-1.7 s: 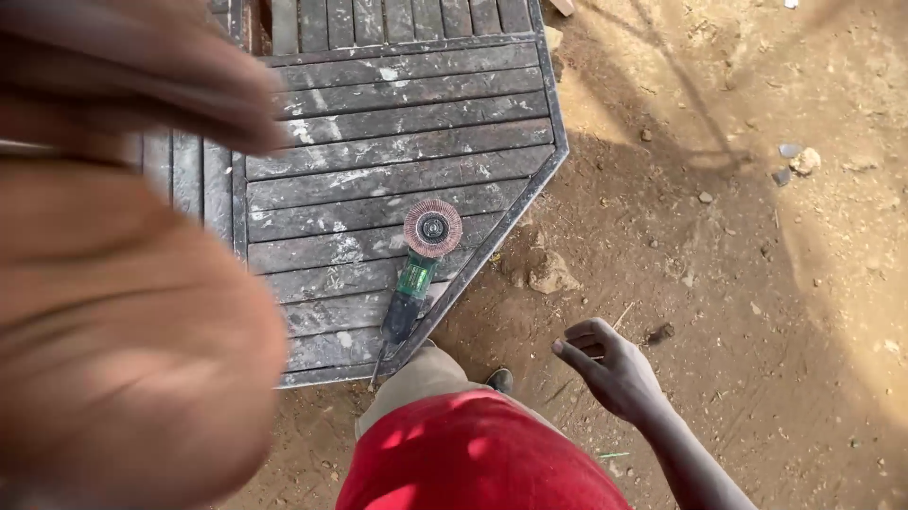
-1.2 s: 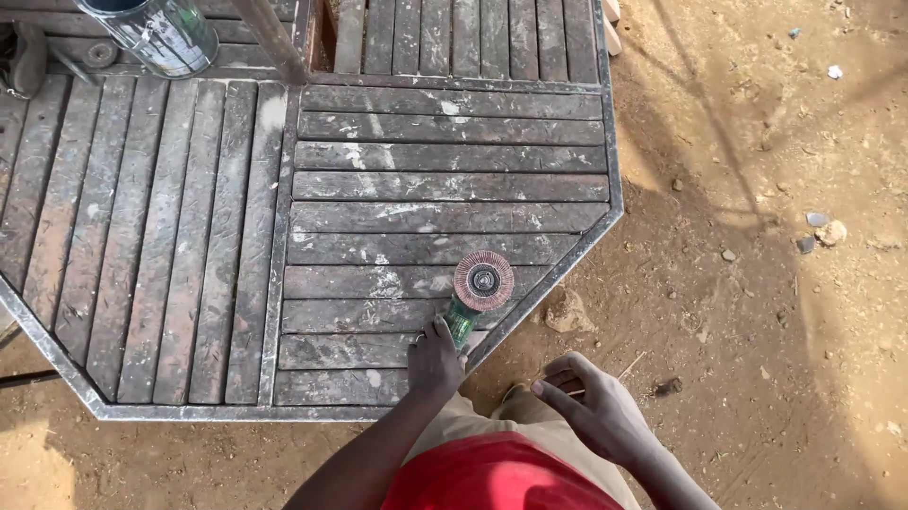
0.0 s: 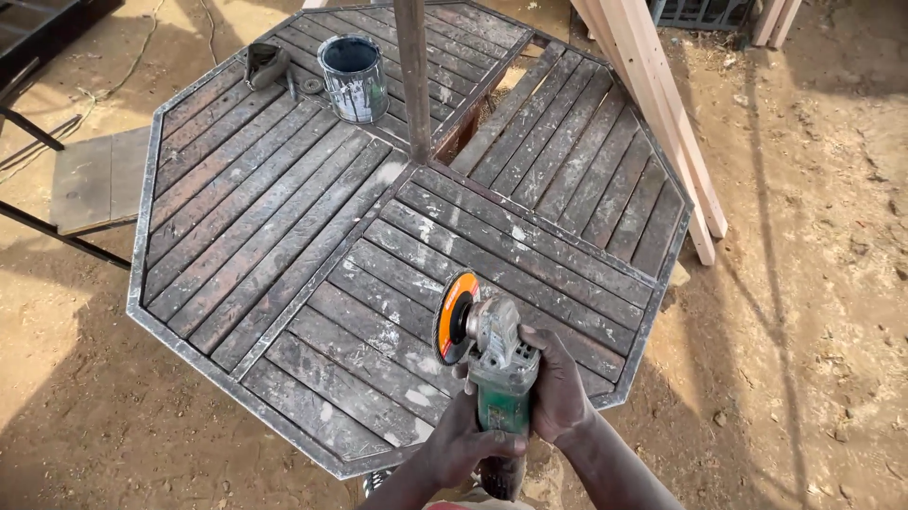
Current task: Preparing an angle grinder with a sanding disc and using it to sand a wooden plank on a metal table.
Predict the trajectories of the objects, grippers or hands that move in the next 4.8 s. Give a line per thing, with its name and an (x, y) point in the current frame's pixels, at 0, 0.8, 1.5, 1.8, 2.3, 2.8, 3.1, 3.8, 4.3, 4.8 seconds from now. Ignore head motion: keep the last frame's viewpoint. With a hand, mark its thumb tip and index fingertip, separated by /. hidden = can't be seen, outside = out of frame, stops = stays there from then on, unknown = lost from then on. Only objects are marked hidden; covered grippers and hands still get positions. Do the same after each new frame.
green angle grinder with sanding disc: (502, 385) (428, 446) (442, 470) (451, 459) (452, 442) (439, 398) (443, 389) (438, 412) (442, 416) (440, 395)
left hand: (522, 443)/(527, 388) (327, 357)/(401, 324) (391, 379)/(415, 362) (398, 371)/(422, 351) (401, 366)/(410, 335) (396, 337)/(391, 314) (405, 337)/(392, 302) (391, 366)/(375, 310) (390, 384)/(386, 312) (470, 449)/(463, 398)
right hand: (522, 329)/(470, 341) (444, 388)/(404, 393) (464, 404)/(424, 396) (473, 395)/(434, 384) (474, 391)/(435, 390) (405, 429)/(435, 393) (409, 420)/(437, 387) (411, 438)/(442, 400) (429, 414)/(448, 361) (426, 358)/(439, 318)

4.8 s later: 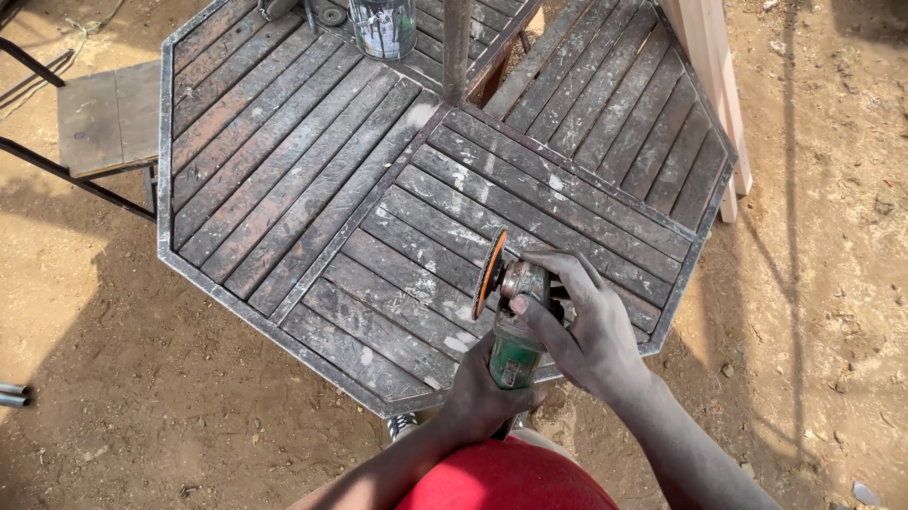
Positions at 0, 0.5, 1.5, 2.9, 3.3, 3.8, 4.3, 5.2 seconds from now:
green angle grinder with sanding disc: (519, 340) (523, 345) (520, 364) (517, 358) (524, 358) (524, 365) (521, 361) (526, 356)
left hand: (547, 393)/(531, 345) (542, 386)/(521, 337) (476, 282)/(498, 228) (462, 267)/(488, 235) (467, 275)/(505, 216) (459, 256)/(496, 215) (470, 291)/(481, 244) (466, 245)/(490, 243)
right hand: (518, 302)/(527, 262) (558, 272)/(536, 262) (546, 292)/(517, 281) (540, 300)/(490, 304) (544, 300)/(500, 303) (543, 304)/(502, 307) (537, 296)/(501, 294) (536, 289)/(499, 305)

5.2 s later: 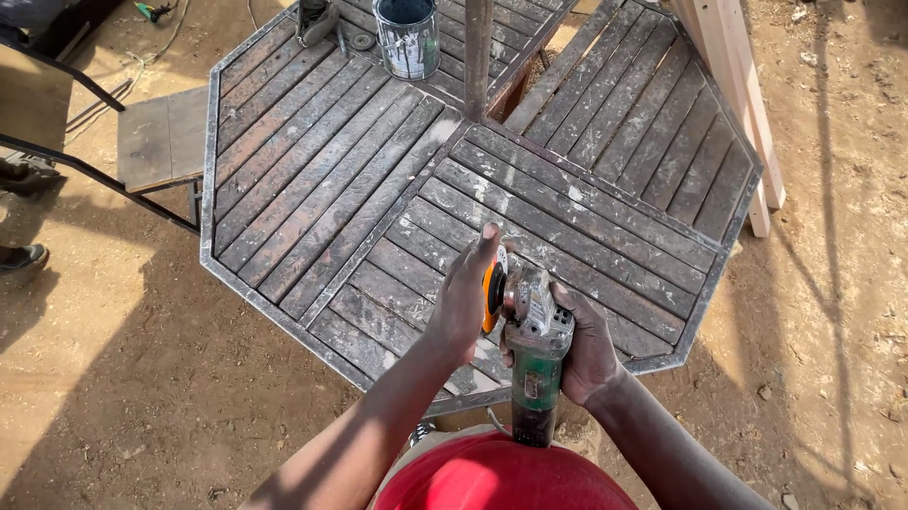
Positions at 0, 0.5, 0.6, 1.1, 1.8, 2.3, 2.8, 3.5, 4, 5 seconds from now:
green angle grinder with sanding disc: (538, 353) (536, 350) (533, 354) (549, 323) (545, 358) (537, 381) (536, 384) (535, 376) stops
left hand: (479, 245)/(503, 245) (502, 231)/(521, 252) (490, 246)/(514, 239) (483, 195)/(507, 194) (463, 272)/(501, 227) (474, 287)/(504, 256) (486, 297)/(501, 250) (487, 335)/(500, 259) (468, 283)/(516, 271) (472, 246)/(510, 268)
right hand: (547, 289)/(511, 305) (546, 287)/(510, 302) (546, 287)/(504, 306) (558, 245)/(513, 276) (559, 286)/(512, 307) (549, 314)/(506, 324) (555, 310)/(508, 330) (551, 301)/(504, 328) (550, 306)/(509, 309) (548, 299)/(508, 322)

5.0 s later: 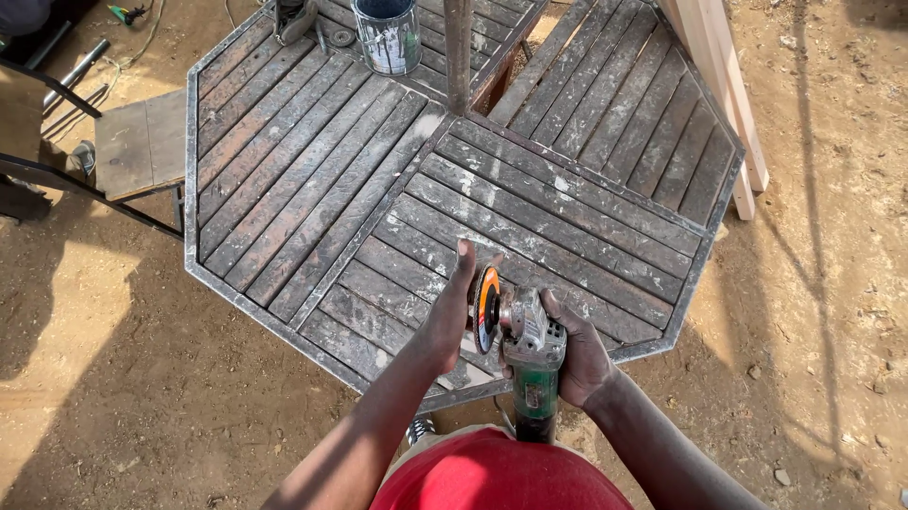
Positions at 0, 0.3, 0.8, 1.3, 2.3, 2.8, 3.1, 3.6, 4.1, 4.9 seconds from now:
left hand: (460, 237)/(500, 258) (463, 271)/(490, 240) (450, 277)/(516, 324) (459, 307)/(476, 260) (441, 293)/(484, 247) (438, 265)/(485, 254) (469, 264)/(486, 259) (476, 304)/(477, 250) (473, 299)/(489, 248) (460, 254)/(492, 267)
right hand: (539, 288)/(500, 312) (548, 296)/(516, 309) (542, 301)/(501, 314) (542, 305)/(509, 309) (538, 312)/(502, 314) (530, 305)/(489, 316) (532, 295)/(493, 312) (537, 294)/(495, 320) stops

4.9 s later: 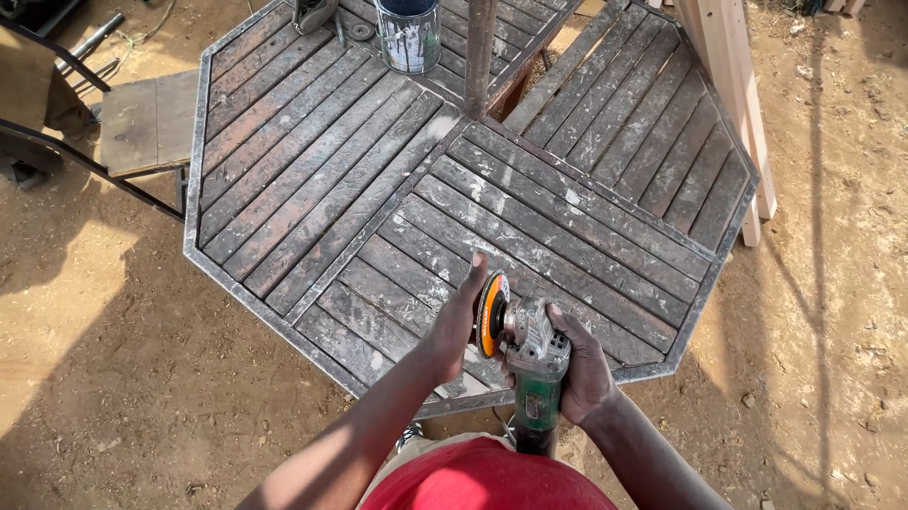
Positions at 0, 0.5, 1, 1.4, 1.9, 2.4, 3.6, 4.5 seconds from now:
green angle grinder with sanding disc: (536, 373) (538, 371) (540, 373) (531, 347) (527, 359) (524, 361) (523, 353) (521, 347)
left hand: (472, 264)/(501, 279) (470, 278)/(493, 269) (564, 420)/(574, 370) (556, 393)/(541, 366) (556, 403)/(542, 381) (552, 407)/(539, 401) (463, 319)/(527, 313) (470, 317)/(530, 320)
right hand: (549, 306)/(505, 323) (553, 311)/(516, 326) (569, 308)/(530, 316) (568, 302)/(573, 287) (557, 318)/(550, 302) (552, 319)/(542, 305) (548, 312)/(537, 302) (542, 307)/(537, 295)

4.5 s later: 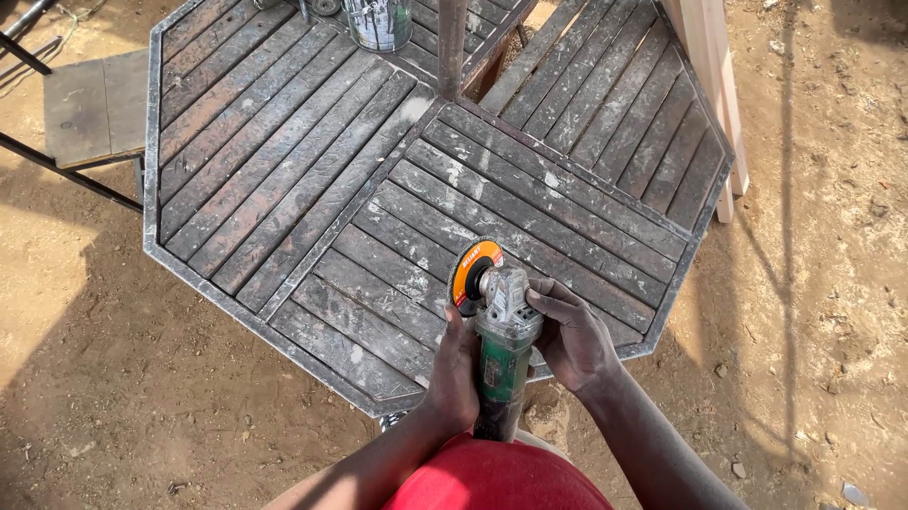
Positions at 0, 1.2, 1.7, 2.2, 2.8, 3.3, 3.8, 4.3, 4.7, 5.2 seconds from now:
green angle grinder with sanding disc: (505, 340) (516, 313) (540, 316) (503, 300) (407, 309) (359, 324) (362, 334) (361, 340) (367, 340) (409, 359)
left hand: (452, 312)/(513, 312) (522, 350)/(516, 321) (545, 346)/(519, 310) (524, 315)/(476, 315) (419, 322)/(385, 327) (380, 339)/(331, 332) (390, 354)/(352, 340) (387, 367)/(358, 350) (419, 378)/(385, 357) (574, 403)/(548, 376)
right hand: (526, 299)/(520, 287) (510, 326)/(521, 286) (531, 328)/(543, 284) (523, 335)/(528, 309) (534, 389)/(540, 387) (502, 388)/(512, 386) (466, 381)/(480, 360) (467, 401)/(482, 388) (530, 428)/(539, 410) outside/(704, 489)

